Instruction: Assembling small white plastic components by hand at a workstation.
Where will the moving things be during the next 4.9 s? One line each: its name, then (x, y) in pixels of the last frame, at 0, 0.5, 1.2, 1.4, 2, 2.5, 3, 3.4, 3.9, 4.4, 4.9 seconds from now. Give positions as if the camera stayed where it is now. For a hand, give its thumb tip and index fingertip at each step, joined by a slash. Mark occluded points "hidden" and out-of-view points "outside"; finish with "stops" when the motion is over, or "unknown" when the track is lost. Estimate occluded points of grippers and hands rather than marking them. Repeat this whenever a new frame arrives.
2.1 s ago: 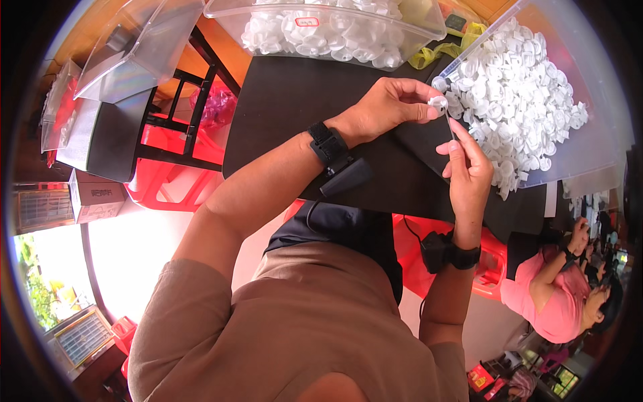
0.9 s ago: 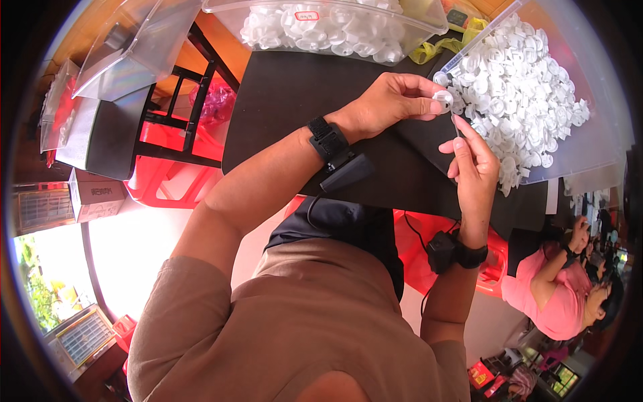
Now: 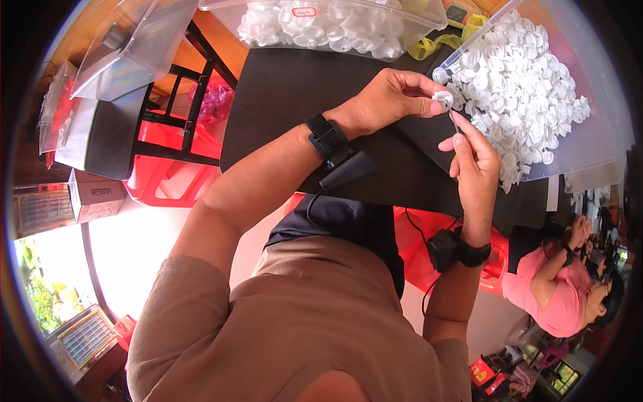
thin metal hand tool: (455, 124) (455, 127) (459, 115) (450, 120) (449, 119) (445, 118) (472, 129) (459, 107) (455, 115) (452, 102) (446, 126)
left hand: (438, 107)/(445, 96) (432, 120)/(442, 108) (435, 110)/(442, 99) (434, 106)/(438, 92) unknown
right hand: (458, 134)/(453, 113) (464, 138)/(454, 120) (459, 124)/(456, 105) (453, 131)/(449, 111) (452, 133)/(449, 110) (449, 138)/(446, 111) (455, 135)/(459, 112) (440, 115)/(441, 111) (452, 128)/(444, 121) (441, 114)/(439, 108) (451, 143)/(450, 119)

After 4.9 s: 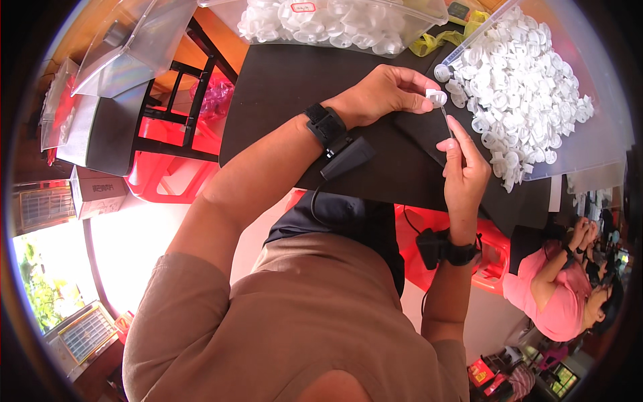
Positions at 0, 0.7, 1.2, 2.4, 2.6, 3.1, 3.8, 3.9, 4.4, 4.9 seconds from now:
right hand: (453, 141)/(452, 116) (450, 135)/(446, 112) (450, 133)/(446, 112) (450, 133)/(444, 112) (450, 130)/(446, 111) (447, 129)/(443, 109) (455, 130)/(450, 110) (452, 131)/(447, 111) (448, 128)/(443, 108) (447, 127)/(439, 111)

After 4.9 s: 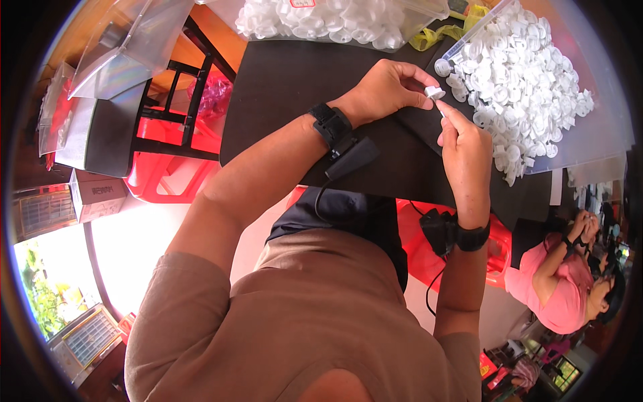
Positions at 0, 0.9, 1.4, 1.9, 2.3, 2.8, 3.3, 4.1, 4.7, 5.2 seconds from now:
thin metal hand tool: (440, 109) (441, 107) (440, 107) (441, 105) (441, 106) (450, 108) (451, 99) (446, 93) stops
left hand: (427, 103)/(433, 88) (429, 99)/(435, 83) (429, 99)/(435, 83) (428, 98)/(434, 81) (430, 98)/(435, 84) (431, 96)/(437, 79) stops
right hand: (449, 120)/(440, 105) (451, 120)/(444, 103) (449, 119)/(442, 102) (450, 118)/(443, 103) (449, 116)/(442, 101) (458, 127)/(452, 107) (463, 126)/(457, 103) (462, 122)/(455, 97) stops

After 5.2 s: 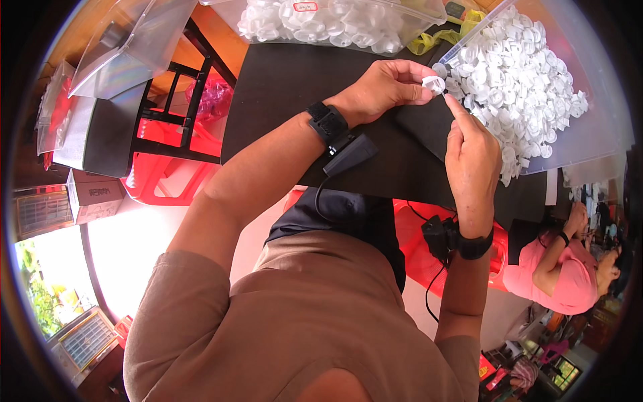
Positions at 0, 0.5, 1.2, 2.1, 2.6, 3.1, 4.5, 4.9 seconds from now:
thin metal hand tool: (445, 93) (446, 94) (446, 92) (444, 94) (443, 94) (442, 100) (442, 99) (446, 108)

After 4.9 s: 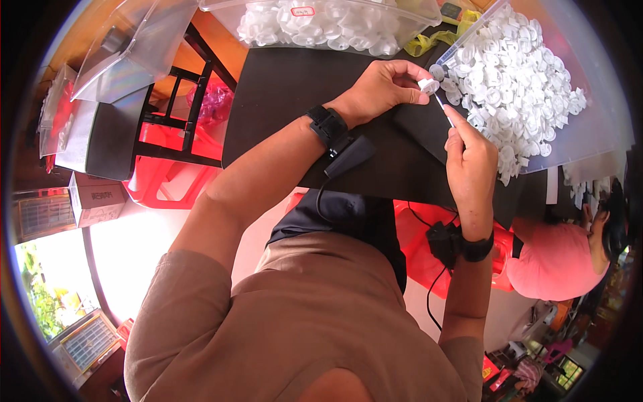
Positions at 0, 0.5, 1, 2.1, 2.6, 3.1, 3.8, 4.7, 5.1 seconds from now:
thin metal hand tool: (443, 109) (436, 107) (441, 125) (470, 111) (499, 128) (510, 141) (507, 137) (524, 156) (505, 146)
small white plastic cap: hidden hidden hidden hidden hidden hidden (434, 95) (416, 102) (413, 94)
left hand: (427, 99)/(431, 82) (425, 101)/(429, 82) (423, 101)/(429, 84) (421, 90)/(437, 64) (427, 112)/(449, 87) (464, 111)/(480, 80) (431, 109)/(448, 90) (416, 109)/(433, 87) (411, 103)/(421, 89)
right hand: (456, 132)/(449, 110) (445, 125)/(439, 105) (442, 133)/(440, 115) (469, 113)/(470, 108) (498, 130)/(494, 123) (500, 143)/(513, 129) (504, 142)/(513, 129) (517, 158)/(521, 146) (495, 154)/(497, 142)

